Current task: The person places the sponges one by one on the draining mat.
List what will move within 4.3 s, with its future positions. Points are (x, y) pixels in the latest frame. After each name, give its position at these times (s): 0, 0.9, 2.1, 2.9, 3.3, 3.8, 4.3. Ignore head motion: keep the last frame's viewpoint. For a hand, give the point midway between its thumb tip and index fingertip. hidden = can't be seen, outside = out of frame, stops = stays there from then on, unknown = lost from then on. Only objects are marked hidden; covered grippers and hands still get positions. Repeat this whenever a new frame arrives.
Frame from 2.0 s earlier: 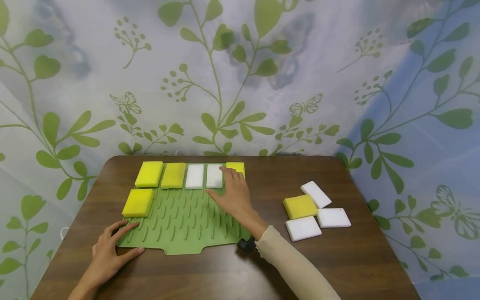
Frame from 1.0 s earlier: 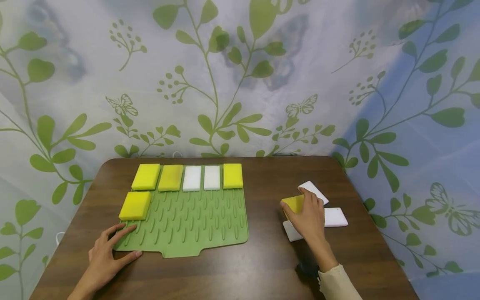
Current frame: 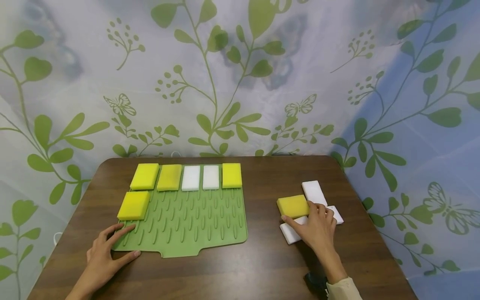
yellow sponge: (293, 206) (290, 206) (289, 201) (269, 199) (258, 197) (236, 200) (215, 203)
right hand: (301, 210) (299, 209) (298, 205) (277, 202) (266, 198) (244, 201) (222, 203)

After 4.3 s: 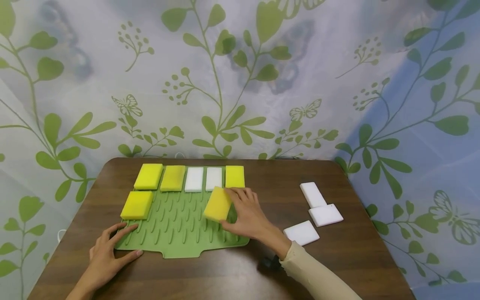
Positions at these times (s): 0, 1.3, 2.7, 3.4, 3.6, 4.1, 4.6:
yellow sponge: (218, 205) (172, 204) (161, 208) stops
right hand: (225, 205) (178, 204) (167, 208) (175, 205) (184, 201) (212, 196) (240, 201)

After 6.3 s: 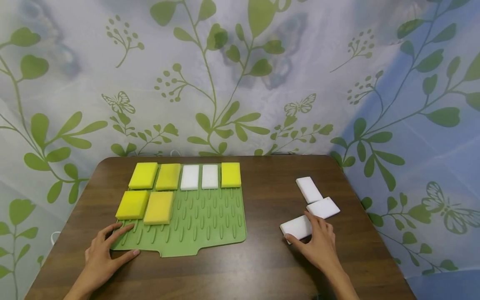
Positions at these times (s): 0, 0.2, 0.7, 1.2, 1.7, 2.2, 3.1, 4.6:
white sponge: (296, 227) (296, 228) (299, 228) (299, 227) (298, 228) (292, 224) (264, 211) (198, 203)
right hand: (300, 224) (300, 226) (305, 228) (305, 228) (303, 229) (297, 225) (267, 211) (201, 203)

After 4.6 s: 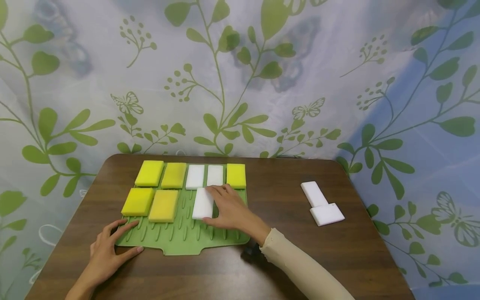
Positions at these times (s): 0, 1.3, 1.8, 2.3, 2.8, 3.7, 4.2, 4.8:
white sponge: (203, 203) (190, 206) stops
right hand: (206, 203) (192, 207) (194, 203) (223, 193) (280, 192) (331, 211) (332, 215) (333, 216)

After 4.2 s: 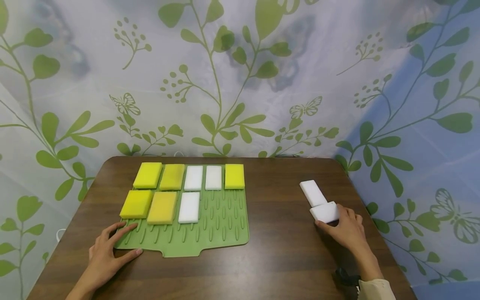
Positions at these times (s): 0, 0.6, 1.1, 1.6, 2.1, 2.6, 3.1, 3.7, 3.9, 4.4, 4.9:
white sponge: (325, 212) (325, 213) (322, 208) (314, 203) (296, 202) (273, 201) (252, 203) (230, 205) (220, 206) (212, 207) (212, 207)
right hand: (332, 214) (332, 215) (329, 210) (321, 205) (302, 203) (280, 202) (258, 204) (235, 206) (226, 206) (215, 206) (214, 206)

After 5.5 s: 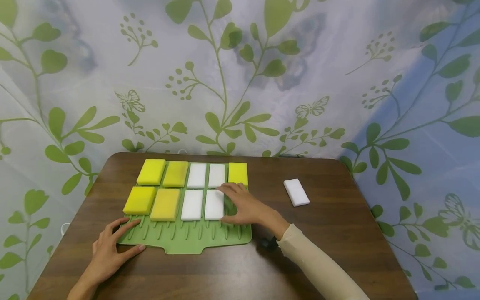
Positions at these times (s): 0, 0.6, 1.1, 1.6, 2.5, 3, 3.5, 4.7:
white sponge: (296, 192) (296, 192) (298, 192) (299, 191) (294, 193) (293, 193) (291, 194) (256, 202)
right hand: (222, 204) (248, 199) (275, 191) (298, 192) (296, 193) (296, 193) (294, 194) (259, 203)

